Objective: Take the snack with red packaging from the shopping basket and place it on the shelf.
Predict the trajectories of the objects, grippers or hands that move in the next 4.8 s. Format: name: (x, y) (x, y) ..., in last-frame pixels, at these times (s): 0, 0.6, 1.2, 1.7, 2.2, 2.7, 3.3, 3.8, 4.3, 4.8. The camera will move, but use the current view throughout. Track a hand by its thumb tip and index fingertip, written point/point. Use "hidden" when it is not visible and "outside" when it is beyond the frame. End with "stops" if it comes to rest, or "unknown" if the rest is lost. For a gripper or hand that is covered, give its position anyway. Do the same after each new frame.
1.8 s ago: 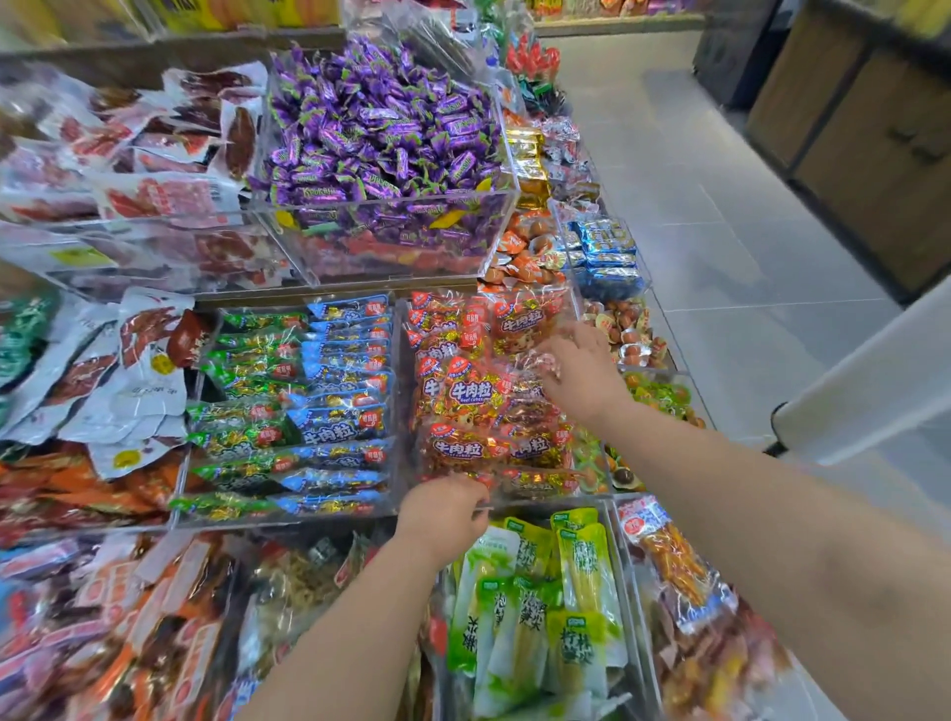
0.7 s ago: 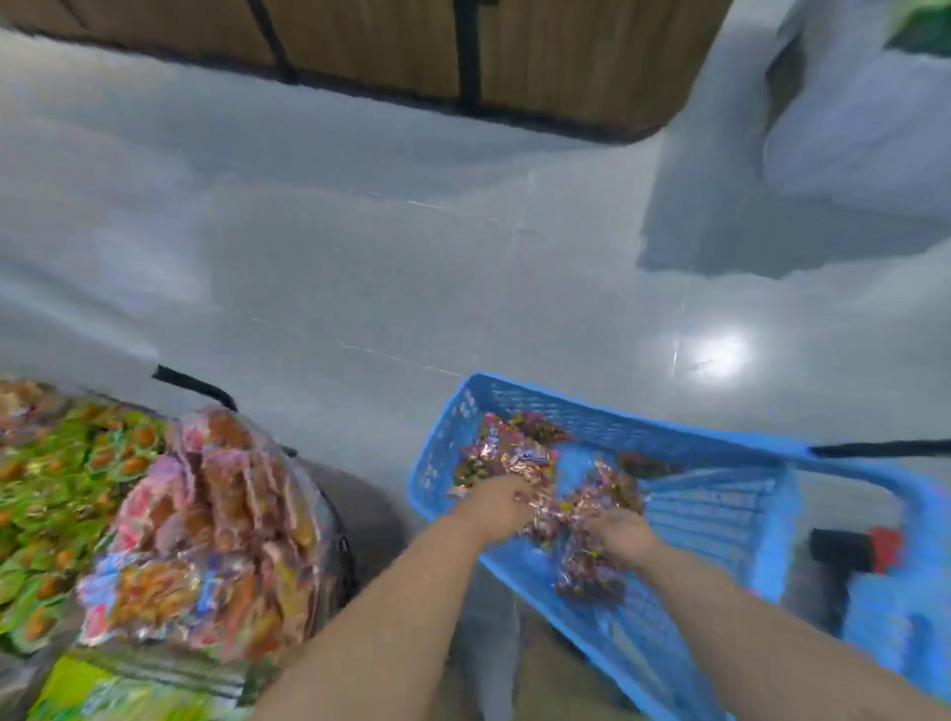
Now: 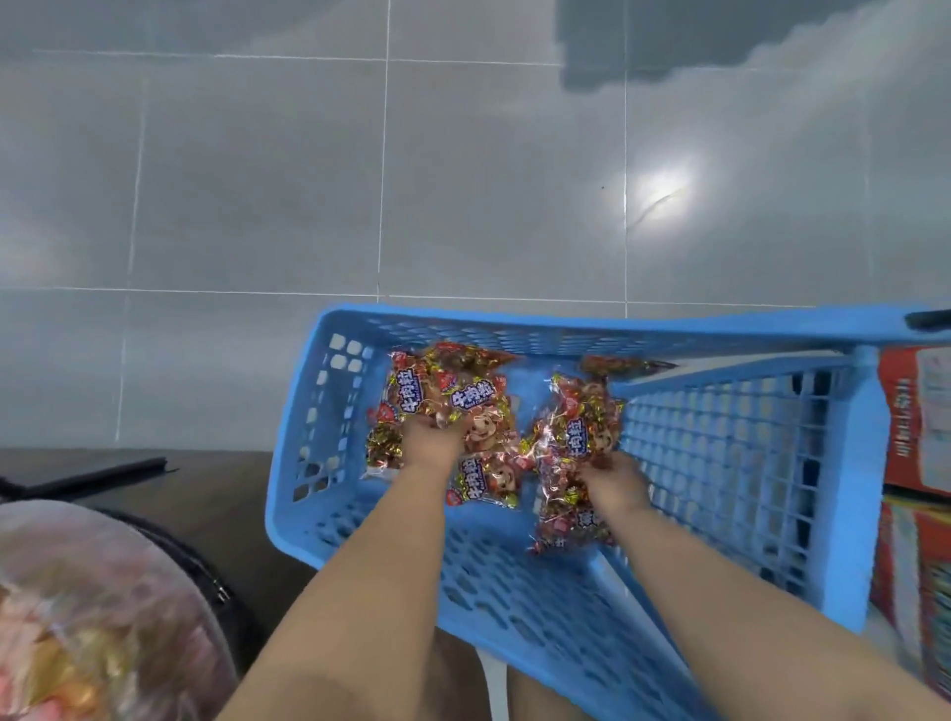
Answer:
red beef snack packet: (478, 409) (462, 450) (424, 452) outside hidden hidden hidden hidden hidden hidden
red beef snack packet: (576, 424) (562, 420) (536, 432) outside hidden hidden hidden hidden hidden hidden
left hand: (470, 417)/(443, 425) (440, 450)/(425, 439) (404, 472)/(396, 460) outside unknown
right hand: (583, 465)/(583, 471) (557, 408)/(620, 434) (525, 418)/(574, 384) (160, 517)/(174, 464) unknown

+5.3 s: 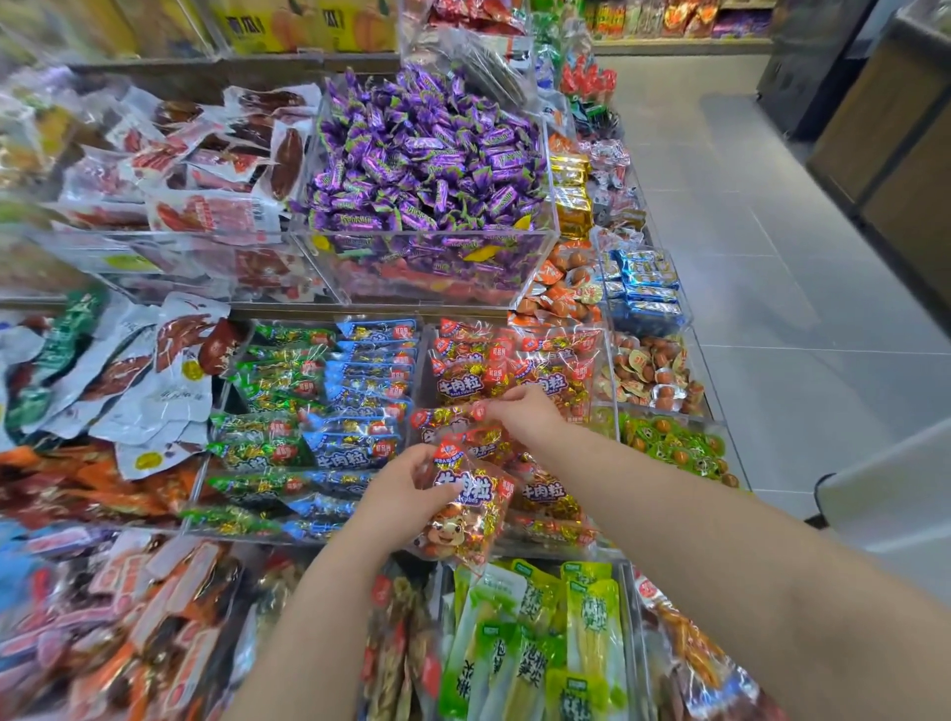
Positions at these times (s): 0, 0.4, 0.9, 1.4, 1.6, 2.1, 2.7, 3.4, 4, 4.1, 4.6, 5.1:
red beef snack packet: (465, 505) (484, 509) (482, 516) (473, 504) (474, 524) (472, 523) (475, 520) (497, 493) (573, 393) (562, 399) (545, 422) (550, 429)
left hand: (462, 478)/(441, 444) (484, 480)/(464, 439) (481, 483)/(468, 450) (476, 478)/(444, 439) (478, 497)/(461, 462) (473, 498)/(457, 468) (476, 493)/(460, 460) (494, 467)/(466, 433) (478, 427)/(492, 392) (469, 424)/(481, 392) (448, 421)/(469, 422) (459, 423)/(470, 407)
right hand: (480, 405)/(496, 405) (493, 388)/(506, 412) (471, 431)/(494, 385) (518, 419)/(531, 401) (504, 450)/(515, 425) (466, 447)/(467, 428) (504, 396)/(531, 386) (514, 403)/(511, 405) (592, 392)/(593, 356) (580, 396)/(580, 356) (556, 420)/(547, 394) (559, 402)/(559, 368)

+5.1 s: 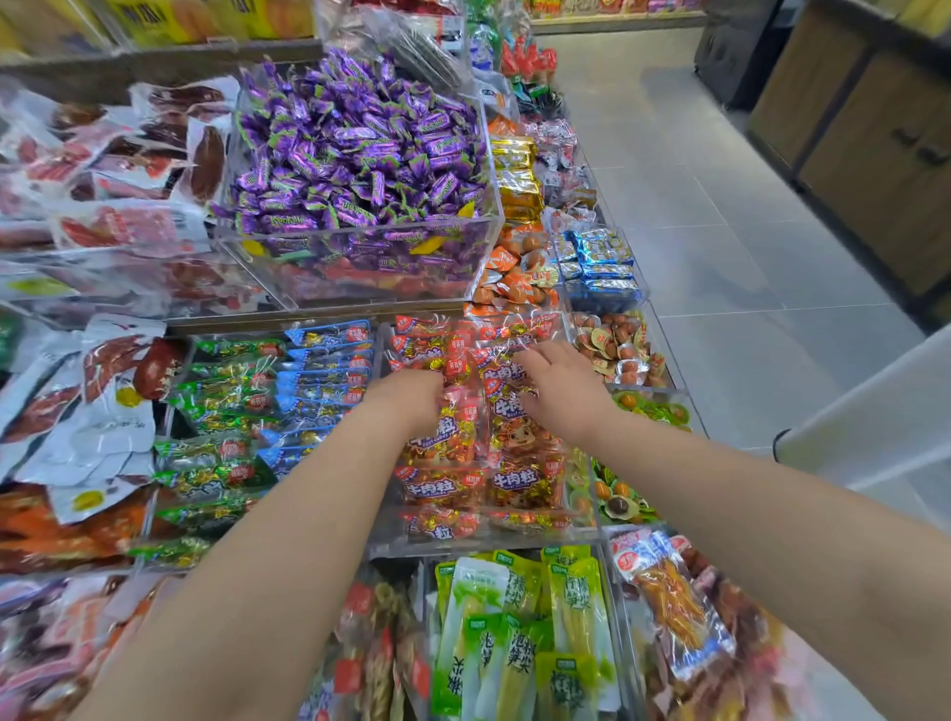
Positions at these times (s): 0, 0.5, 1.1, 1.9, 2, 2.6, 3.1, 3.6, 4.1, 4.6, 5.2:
left hand: (423, 421)/(433, 404) (383, 404)/(398, 407) (394, 399)/(402, 398) (520, 533)/(489, 479) (510, 524)/(481, 483) (508, 518)/(491, 497) (506, 498)/(502, 481) (525, 467)/(521, 465) outside outside outside
right hand: (522, 389)/(519, 355) (467, 473)/(459, 456) (548, 466)/(531, 455) (532, 482)/(519, 487) (531, 475)/(519, 479) (537, 485)/(527, 492) (535, 502)/(536, 503) (581, 478)/(569, 465) outside outside outside

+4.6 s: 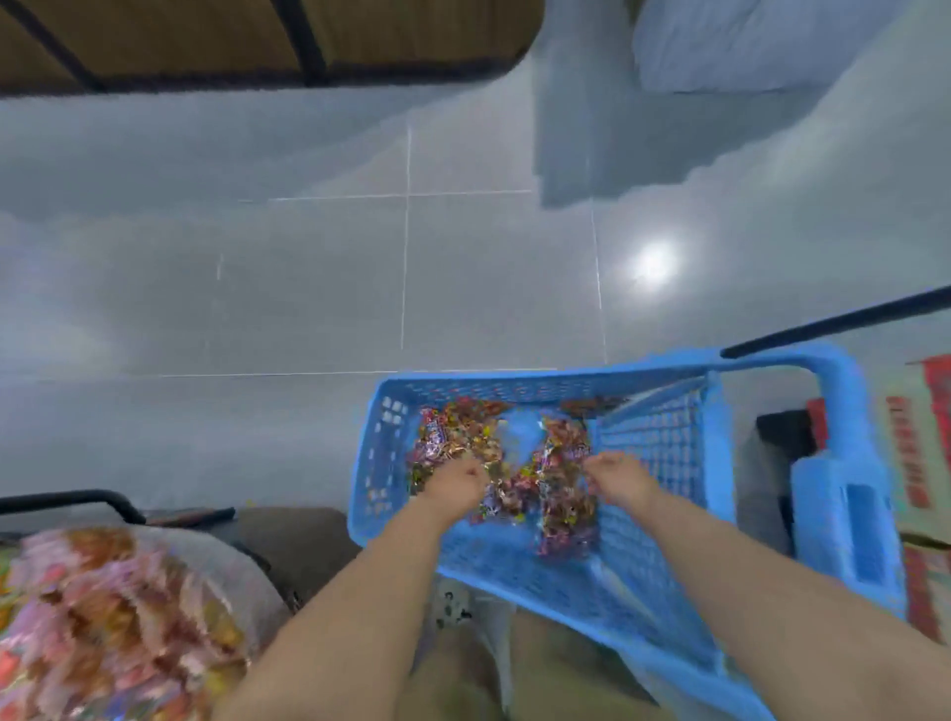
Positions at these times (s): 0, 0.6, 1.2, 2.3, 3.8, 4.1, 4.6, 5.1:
red beef snack packet: (502, 495) (502, 495) (496, 477) (408, 488) outside outside outside outside
red beef snack packet: (562, 443) (562, 443) (562, 443) (499, 478) outside outside outside outside
left hand: (476, 478)/(482, 498) (479, 499)/(480, 504) (508, 456)/(493, 476) (407, 478)/(404, 474) outside outside outside outside
right hand: (590, 469)/(586, 482) (556, 531)/(575, 472) (502, 466)/(523, 454) (486, 468)/(525, 437) outside outside outside outside

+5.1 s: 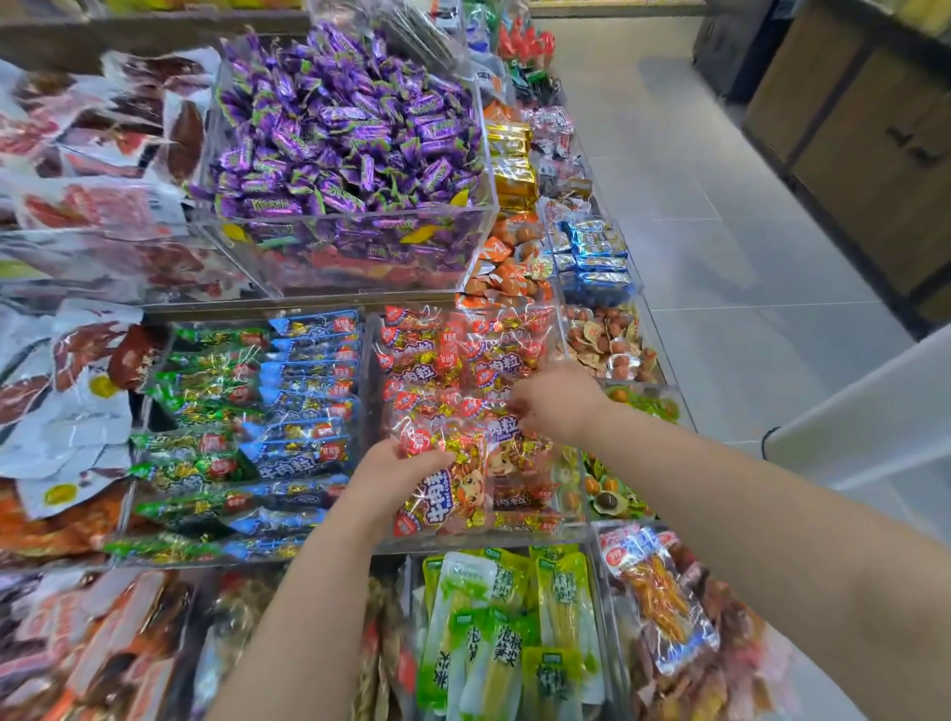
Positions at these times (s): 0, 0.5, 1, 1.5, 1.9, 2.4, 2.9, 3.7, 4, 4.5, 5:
red beef snack packet: (441, 479) (413, 523) (390, 520) (470, 468) (502, 446) (509, 441) (500, 430) stops
red beef snack packet: (517, 439) (498, 447) (498, 447) hidden hidden hidden hidden hidden hidden hidden hidden
left hand: (456, 451)/(438, 448) (429, 509)/(410, 497) (400, 506)/(372, 493) (482, 468)/(456, 431) (480, 456)/(473, 440) (487, 449)/(463, 443) (651, 572)/(652, 583) outside outside outside outside
right hand: (519, 412)/(507, 394) (445, 419)/(447, 386) (403, 402)/(418, 396) (476, 449)/(473, 423) (541, 447)/(530, 393) (564, 438)/(543, 414) (741, 643)/(743, 641) outside outside outside outside

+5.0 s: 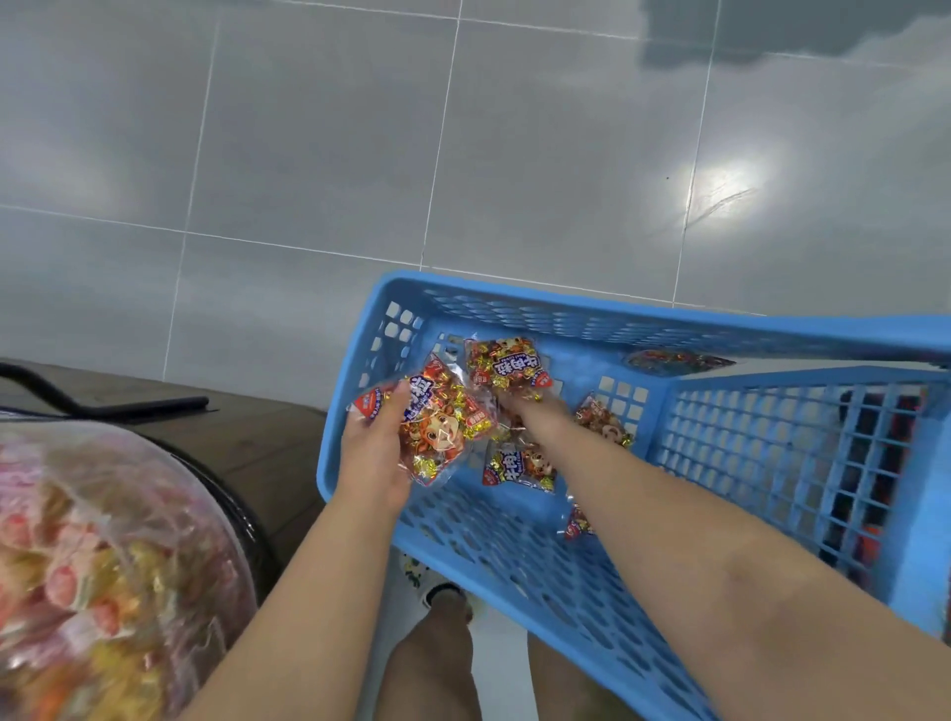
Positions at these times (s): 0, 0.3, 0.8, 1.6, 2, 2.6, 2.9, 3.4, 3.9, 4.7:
red beef snack packet: (428, 418) (394, 454) outside hidden outside outside outside outside outside outside
red beef snack packet: (514, 412) (526, 454) outside hidden hidden outside outside outside outside outside
left hand: (408, 387)/(405, 381) (380, 435)/(371, 419) outside unknown
right hand: (494, 392)/(517, 393) (514, 437)/(565, 409) outside unknown

